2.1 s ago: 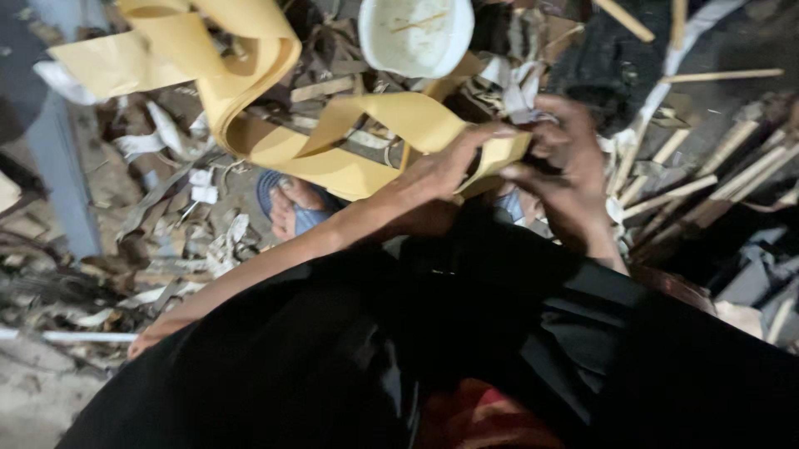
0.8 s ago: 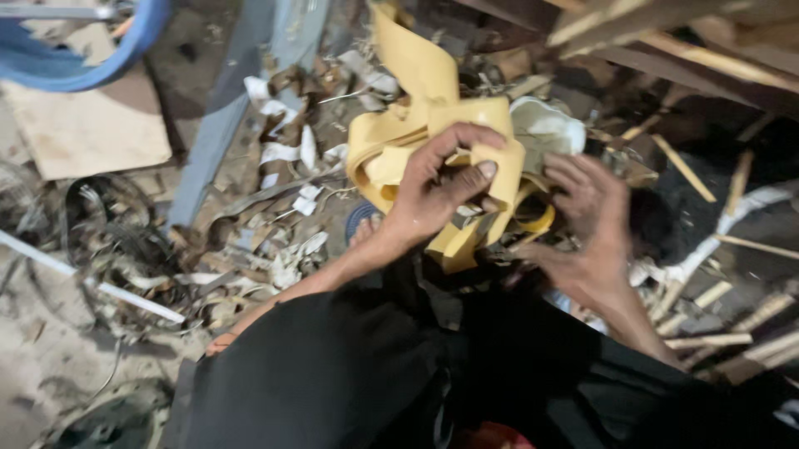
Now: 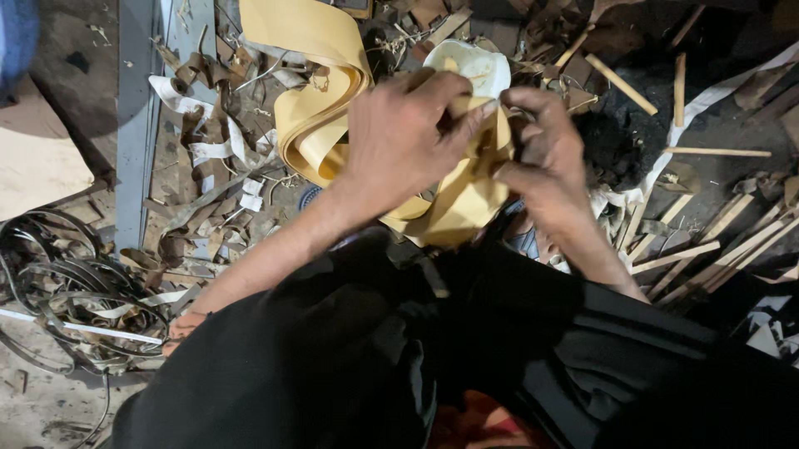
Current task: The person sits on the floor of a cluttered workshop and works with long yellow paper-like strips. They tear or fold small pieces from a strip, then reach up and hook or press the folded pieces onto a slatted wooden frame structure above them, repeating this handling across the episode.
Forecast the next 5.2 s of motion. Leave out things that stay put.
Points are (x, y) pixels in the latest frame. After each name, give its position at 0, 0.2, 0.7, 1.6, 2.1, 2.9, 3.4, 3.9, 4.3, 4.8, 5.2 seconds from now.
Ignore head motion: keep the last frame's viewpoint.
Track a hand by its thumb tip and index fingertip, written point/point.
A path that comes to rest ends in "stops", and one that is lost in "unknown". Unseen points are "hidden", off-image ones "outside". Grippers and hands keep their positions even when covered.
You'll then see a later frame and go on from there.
short yellow paper strip: (481, 143) (520, 140) (512, 133) (597, 161) (514, 191) (523, 125) (533, 140) (552, 138) (509, 120) (586, 115) (566, 120)
left hand: (475, 111)/(455, 97) (462, 73)/(450, 56) (387, 123)/(391, 110) (447, 162)/(448, 159) (484, 167)/(505, 151) (410, 91)/(410, 74) (385, 85)/(384, 71) (382, 80)/(393, 83) (420, 71)/(400, 42) (575, 80)/(546, 8) (552, 63)/(543, 65)
right hand: (495, 169)/(511, 95) (566, 163)/(580, 108) (704, 152)/(720, 134) (676, 206)/outside (523, 196)/(525, 162) (654, 187)/(652, 168) (672, 186)/(677, 169) (713, 185)/(730, 186) (710, 191)/(734, 166) (573, 135)/(567, 123) (557, 152)/(555, 152)

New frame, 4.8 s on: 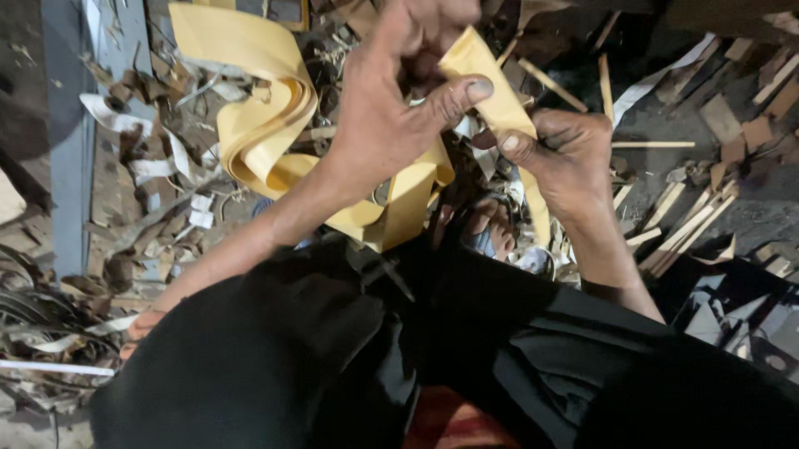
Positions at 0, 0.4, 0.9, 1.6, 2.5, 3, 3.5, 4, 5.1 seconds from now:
short yellow paper strip: (509, 122) (496, 127) (477, 122) (365, 212) (348, 135) (433, 153) (679, 148) outside hidden
left hand: (490, 91)/(457, 25) (470, 75)/(465, 78) (377, 21)/(378, 36) (232, 68)/(236, 65) (367, 58)/(346, 40) (475, 82)/(496, 52) (738, 121)/(707, 103) unknown
right hand: (503, 142)/(499, 131) (495, 158)/(495, 158) (521, 194)/(516, 190) (499, 173)/(506, 132) (430, 134)/(419, 113) (403, 104)/(419, 57) (723, 108)/outside unknown

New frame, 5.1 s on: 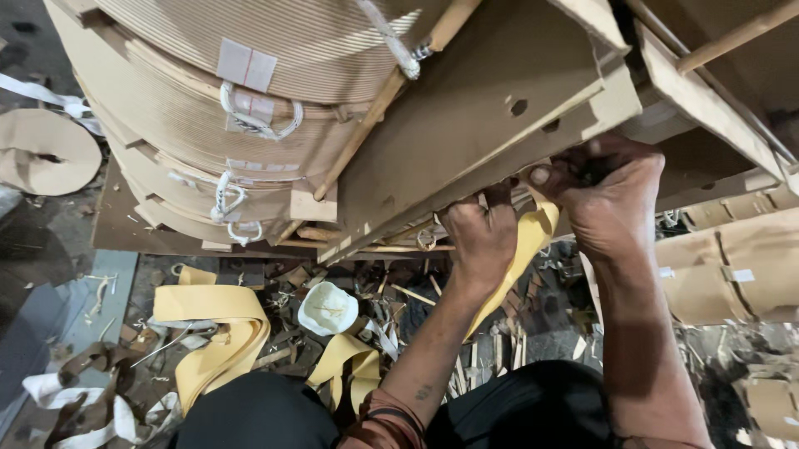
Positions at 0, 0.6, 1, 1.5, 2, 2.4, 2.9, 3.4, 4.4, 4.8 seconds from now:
short yellow paper strip: (518, 256) (528, 278) (519, 284) (528, 302) (443, 293) (436, 299) (427, 306) (407, 291) (458, 260) (449, 250)
left hand: (502, 182)/(501, 172) (523, 173)/(522, 153) (539, 194)/(533, 174) (534, 194)/(542, 164) (536, 170)/(523, 159) (531, 184)/(527, 178) (519, 201)/(521, 206) (537, 188)/(528, 187) (521, 199)/(518, 176) (510, 198)/(520, 175)
right hand: (539, 169)/(553, 158) (574, 164)/(576, 162) (572, 155)/(580, 179) (537, 192)/(553, 178) (574, 160)/(590, 160) (566, 150)/(580, 146) (558, 182)/(577, 152) (566, 159)/(589, 152) (580, 174)/(598, 156) (579, 156)/(596, 161)

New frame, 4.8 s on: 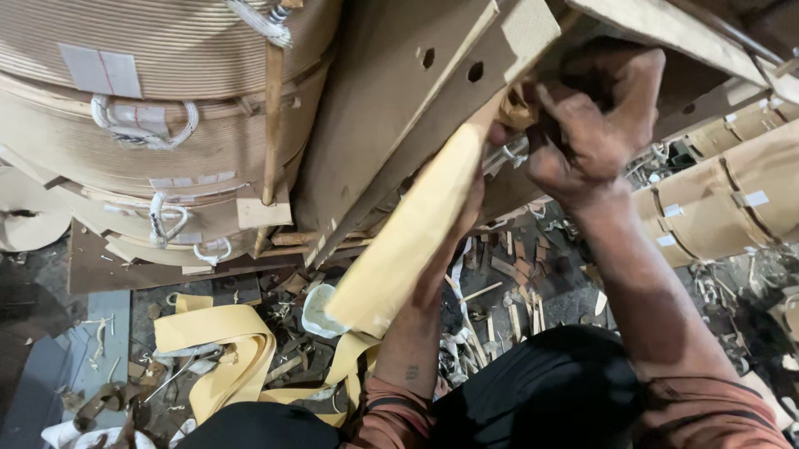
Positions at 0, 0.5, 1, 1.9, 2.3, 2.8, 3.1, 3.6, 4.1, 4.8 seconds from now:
short yellow paper strip: (422, 224) (456, 193) (566, 126) (471, 189) (387, 301) (406, 258) (428, 245) (467, 195) (484, 192) (494, 170)
left hand: (475, 157)/(483, 132) (478, 156)/(477, 137) (481, 141)/(479, 134) (484, 146)/(478, 126) (490, 156)/(472, 131) (494, 167)/(490, 151) (494, 152)/(494, 139) (499, 154)/(491, 144) (485, 177)/(471, 168) (491, 147)/(462, 124)
right hand: (531, 96)/(552, 97) (550, 149)/(560, 119) (602, 188)/(612, 183) (454, 321)/(435, 290) (556, 147)/(572, 113) (535, 116)/(547, 90) (527, 129)/(522, 113) (549, 152)/(542, 116) (538, 163)/(547, 158) (505, 280)/(510, 220)

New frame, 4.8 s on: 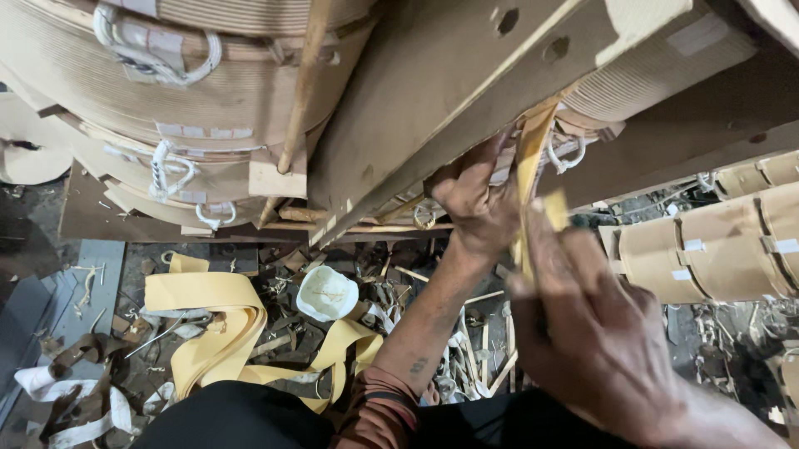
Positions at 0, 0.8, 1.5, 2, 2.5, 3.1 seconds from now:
short yellow paper strip: (532, 175) (404, 270) (583, 192) (521, 174) (547, 122) (578, 218)
left hand: (532, 149)/(503, 119) (495, 154)/(489, 130) (510, 149)/(521, 150) (537, 197)/(509, 158) (513, 139)/(520, 117) (505, 168)/(486, 130)
right hand: (524, 296)/(541, 231) (548, 104)/(574, 105) (553, 130)/(568, 109) (623, 194)/(615, 178) (594, 128)/(609, 108) (589, 246)/(614, 211)

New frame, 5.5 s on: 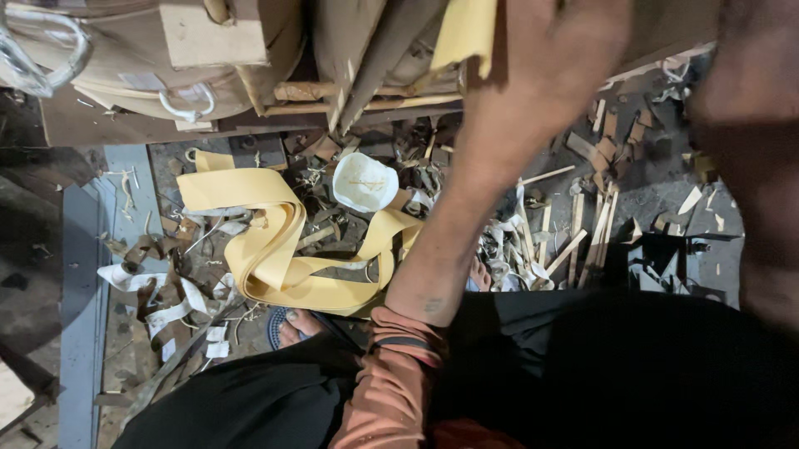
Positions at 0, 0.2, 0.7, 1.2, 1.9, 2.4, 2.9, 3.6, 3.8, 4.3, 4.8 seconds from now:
short yellow paper strip: (464, 35) (459, 30) outside outside (665, 59) (591, 83) outside outside outside outside outside
left hand: (585, 34)/(617, 2) (532, 36)/outside outside outside outside outside outside outside/(568, 12) outside outside outside
right hand: (642, 38)/outside (623, 39)/outside outside outside (660, 164)/(648, 39) unknown

